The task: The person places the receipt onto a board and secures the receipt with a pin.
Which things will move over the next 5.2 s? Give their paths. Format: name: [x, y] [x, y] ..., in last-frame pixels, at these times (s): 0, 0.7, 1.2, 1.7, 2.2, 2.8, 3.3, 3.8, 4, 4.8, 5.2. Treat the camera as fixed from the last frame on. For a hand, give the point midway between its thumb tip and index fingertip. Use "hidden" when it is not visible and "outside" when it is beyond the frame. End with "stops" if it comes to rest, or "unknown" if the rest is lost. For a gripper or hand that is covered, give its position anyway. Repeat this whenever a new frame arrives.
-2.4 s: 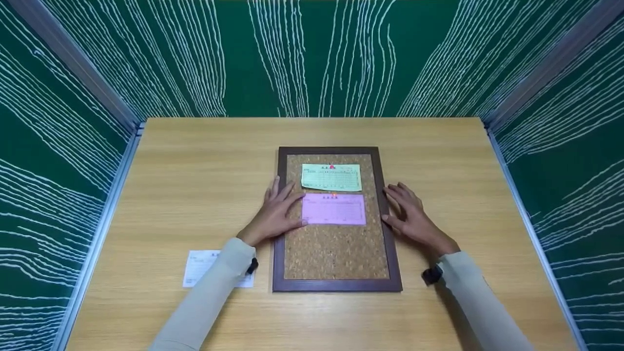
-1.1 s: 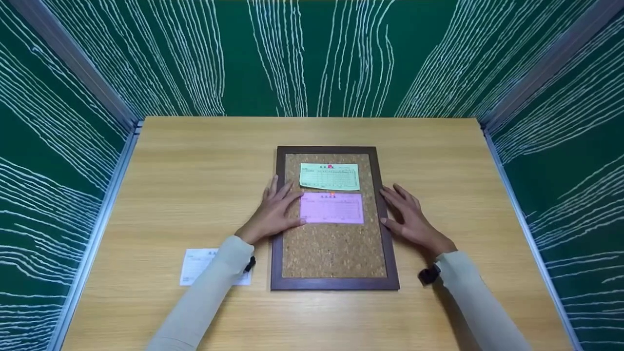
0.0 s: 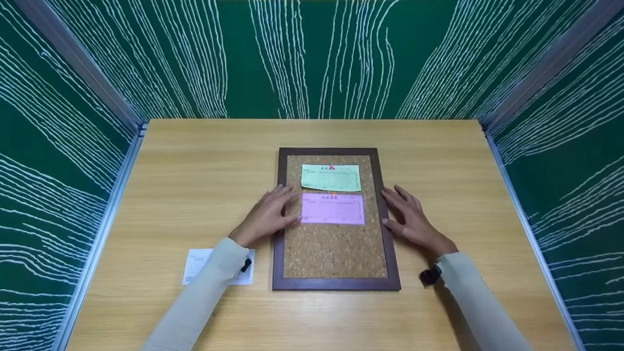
left hand: [313, 203] [301, 206] [283, 215] [263, 220] [249, 226] [232, 234] [221, 240] [212, 247] [208, 248] [202, 250] [202, 250]

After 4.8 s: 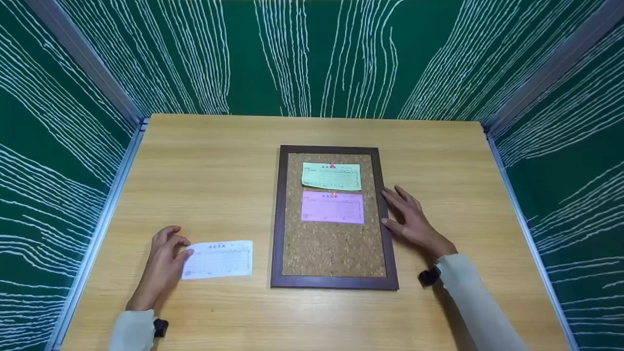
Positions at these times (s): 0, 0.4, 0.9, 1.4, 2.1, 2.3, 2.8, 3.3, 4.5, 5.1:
white paper receipt: [217, 259] [220, 259] [220, 256] [217, 260] [222, 256] [222, 254] [225, 246] [227, 241] [235, 233] [240, 231]
left hand: [202, 246] [203, 246] [202, 245] [201, 242] [209, 232] [208, 231] [209, 225] [210, 223] [214, 218] [221, 216]

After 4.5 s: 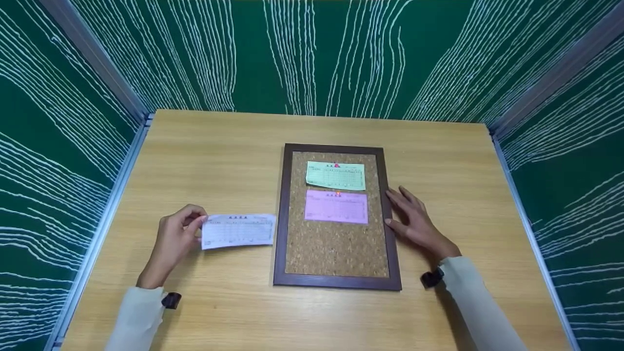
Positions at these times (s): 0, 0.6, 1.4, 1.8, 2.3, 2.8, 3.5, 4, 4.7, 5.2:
white paper receipt: [239, 231] [245, 229] [254, 228] [258, 225] [265, 223] [274, 223] [284, 221] [293, 222] [300, 222] [307, 223]
left hand: [219, 215] [225, 214] [234, 213] [238, 211] [246, 208] [255, 207] [266, 206] [275, 206] [281, 206] [288, 209]
right hand: [399, 203] [399, 203] [390, 206] [383, 210] [372, 218] [360, 224] [344, 231] [337, 230] [346, 232] [354, 233]

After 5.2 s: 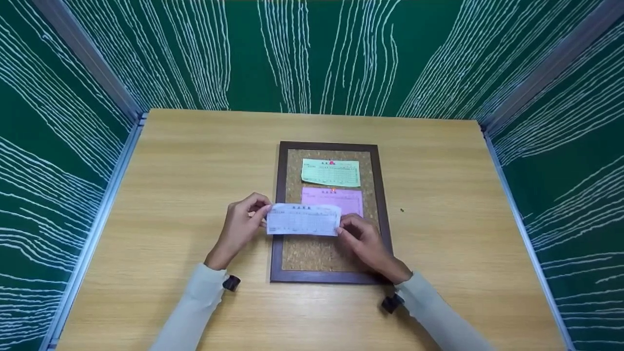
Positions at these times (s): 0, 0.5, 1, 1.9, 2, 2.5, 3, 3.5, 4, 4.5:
white paper receipt: [303, 219] [311, 218] [319, 218] [329, 228] [329, 228] [332, 231] [332, 233] [334, 236] stops
left hand: [284, 205] [292, 203] [300, 203] [311, 209] [312, 210] [314, 212] [315, 214] [318, 216] stops
right hand: [350, 228] [357, 228] [364, 229] [372, 239] [373, 240] [376, 244] [377, 245] stops

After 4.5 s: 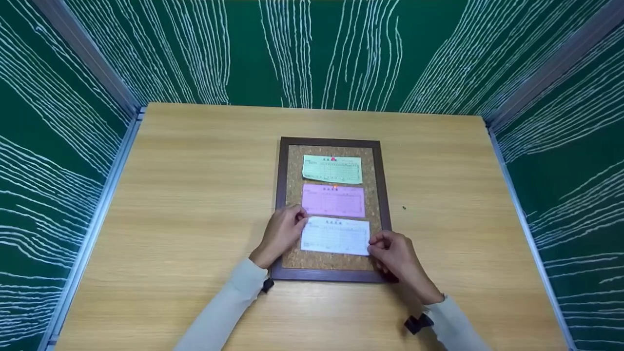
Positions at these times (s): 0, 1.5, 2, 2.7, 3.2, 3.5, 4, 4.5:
right hand: [383, 246] [382, 243] [382, 242] [387, 237] [388, 234] [390, 231] [395, 225] [402, 219]

